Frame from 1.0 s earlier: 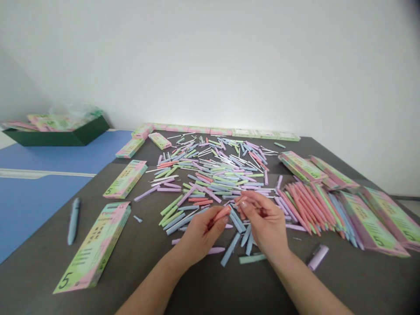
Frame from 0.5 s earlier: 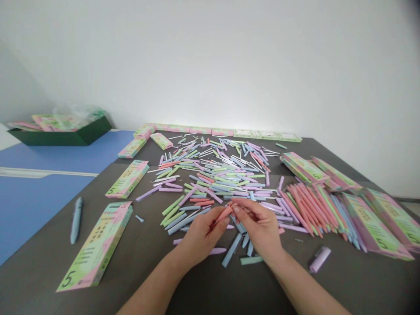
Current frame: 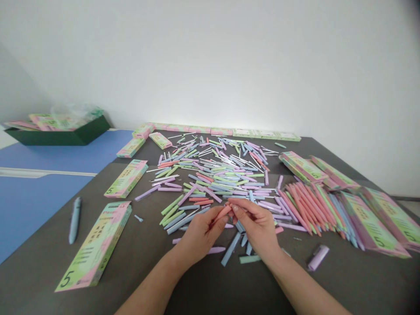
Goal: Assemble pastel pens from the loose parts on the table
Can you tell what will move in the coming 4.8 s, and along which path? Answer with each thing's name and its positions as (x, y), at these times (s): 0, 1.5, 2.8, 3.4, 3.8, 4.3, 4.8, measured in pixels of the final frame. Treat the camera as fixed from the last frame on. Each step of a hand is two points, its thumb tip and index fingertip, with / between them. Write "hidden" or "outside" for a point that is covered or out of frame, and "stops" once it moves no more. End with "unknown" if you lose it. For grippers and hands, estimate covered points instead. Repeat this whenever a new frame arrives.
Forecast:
coral pink pen barrel: (223, 213) (210, 202) (201, 198) (204, 198) (207, 199) (208, 202) (210, 202)
coral pink pen tube: hidden hidden (216, 178) (227, 195) (232, 197) (228, 199) (228, 199)
left hand: (227, 218)/(232, 214) (214, 200)/(220, 208) (205, 196)/(214, 199) (209, 198)/(218, 201) (212, 200)/(217, 204) (213, 203)/(218, 207) (216, 204)/(220, 208)
right hand: (233, 208)/(228, 202) (232, 184)/(226, 183) (217, 179)/(215, 182) (230, 204)/(227, 199) (234, 203)/(233, 201) (261, 160)/(258, 162) (257, 163)/(258, 164)

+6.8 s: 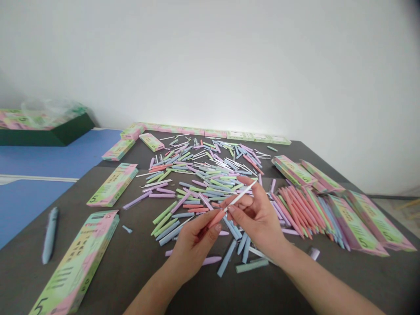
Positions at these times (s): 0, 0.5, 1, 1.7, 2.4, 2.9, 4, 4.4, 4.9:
coral pink pen barrel: (217, 219) (216, 217) (216, 218) (213, 216) (213, 217) (201, 220) (223, 215) (226, 210) (232, 206)
white ink refill: (240, 196) (233, 200) (232, 198) (230, 198) (234, 197) (234, 236) (257, 218) (261, 207) (267, 203)
left hand: (221, 227)/(227, 212) (220, 224)/(226, 215) (219, 224)/(223, 219) (218, 222)/(223, 217) (217, 221)/(223, 217) (204, 208)/(203, 197) (215, 216)/(222, 219) (218, 220)/(222, 216) (218, 220)/(220, 216)
right hand: (230, 207)/(238, 183) (238, 193)/(234, 185) (235, 188)/(226, 194) (231, 192)/(225, 199) (240, 186)/(233, 195) (217, 236)/(221, 242) (236, 209)/(231, 203) (241, 195)/(235, 195) (247, 193)/(241, 192)

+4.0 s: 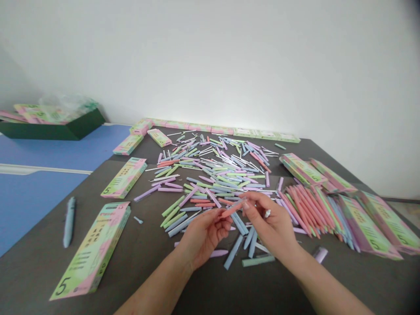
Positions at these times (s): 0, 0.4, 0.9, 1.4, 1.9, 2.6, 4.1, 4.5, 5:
coral pink pen barrel: (232, 210) (235, 205) (241, 201) (266, 202) (244, 237) (247, 240) (241, 252) (253, 249) (259, 256)
white ink refill: (266, 214) (271, 203) (277, 200) (286, 197) (250, 219) (254, 219) (239, 227) (252, 218) (252, 222)
left hand: (222, 211)/(230, 214) (226, 214)/(230, 210) (227, 215)/(228, 211) (225, 212)/(227, 209) (229, 215)/(232, 215) (229, 222)/(234, 210) (215, 209)/(230, 209) (230, 221)/(239, 216) (241, 240)/(244, 222)
right hand: (245, 205)/(240, 198) (251, 191)/(244, 190) (256, 189)/(250, 188) (273, 184)/(265, 190) (232, 214)/(230, 213) (234, 213)/(232, 215) (219, 226)/(217, 228) (233, 217)/(229, 221) (236, 226)/(232, 230)

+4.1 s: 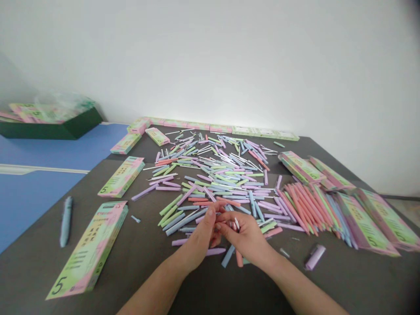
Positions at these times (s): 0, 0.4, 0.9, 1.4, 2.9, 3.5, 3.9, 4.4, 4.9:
coral pink pen barrel: (238, 250) (249, 247) (255, 254) (249, 247) (238, 212) (250, 224) hidden hidden hidden
white ink refill: (236, 225) (249, 216) (249, 220) (246, 225) (252, 218) (262, 217) (236, 232) (229, 237) (264, 205)
small metal spring: hidden hidden hidden hidden hidden (225, 234) (228, 227) (231, 218) (235, 208)
left hand: (212, 208)/(228, 208) (226, 220)/(235, 214) (237, 238)/(240, 220) (236, 241)/(234, 214) (225, 218)/(232, 213) (212, 200)/(213, 205) (213, 202)/(218, 200) (217, 205)/(217, 204) (223, 210)/(223, 210)
right hand: (216, 225)/(214, 227) (230, 215)/(226, 219) (233, 225)/(229, 229) (237, 211)/(230, 223) (247, 197)/(242, 205) (247, 198)/(244, 207) (232, 241)/(227, 241) (229, 242)/(229, 240) (238, 205)/(239, 210)

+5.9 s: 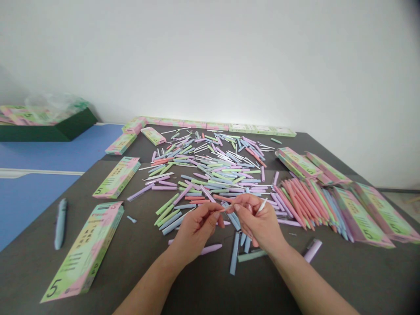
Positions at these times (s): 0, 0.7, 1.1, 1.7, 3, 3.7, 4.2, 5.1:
white ink refill: (261, 208) (262, 209) (262, 210) (262, 211) (262, 217) (260, 219) (254, 221) (248, 215)
small metal spring: (226, 209) (227, 209) (227, 210) (228, 210) (228, 214) (229, 216) (224, 217) (226, 213)
left hand: (220, 213)/(225, 213) (221, 215)/(223, 215) (219, 215)/(226, 212) (221, 218)/(227, 210) (219, 219)/(225, 218) (220, 219)/(225, 219) (220, 222)/(222, 217) (223, 219)/(230, 217)
right hand: (233, 203)/(233, 205) (233, 204)/(233, 206) (234, 206)/(233, 207) (233, 208)/(234, 208) (234, 215)/(230, 212) (232, 216)/(229, 212) (229, 220)/(225, 215) (231, 212)/(229, 215)

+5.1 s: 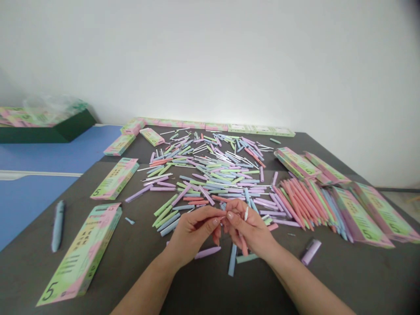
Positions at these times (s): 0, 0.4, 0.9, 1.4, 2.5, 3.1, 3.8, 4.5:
coral pink pen barrel: (243, 242) (248, 218) (237, 207) (228, 211) (222, 217) (212, 207) (215, 208) (217, 210)
white ink refill: (246, 215) (264, 201) (252, 216) (248, 220) (238, 228) (238, 218) (230, 211) (247, 204)
left hand: (221, 220)/(228, 218) (217, 219)/(224, 213) (217, 220)/(223, 215) (216, 217)/(216, 215) (225, 225)/(228, 212) (214, 211)/(219, 211) (214, 211)/(223, 207) (218, 214)/(225, 210)
right hand: (229, 212)/(227, 215) (256, 189)/(249, 199) (250, 191)/(245, 200) (237, 200)/(236, 208) (229, 202)/(223, 214) (236, 204)/(227, 210) (233, 214)/(221, 208) (250, 202)/(247, 205)

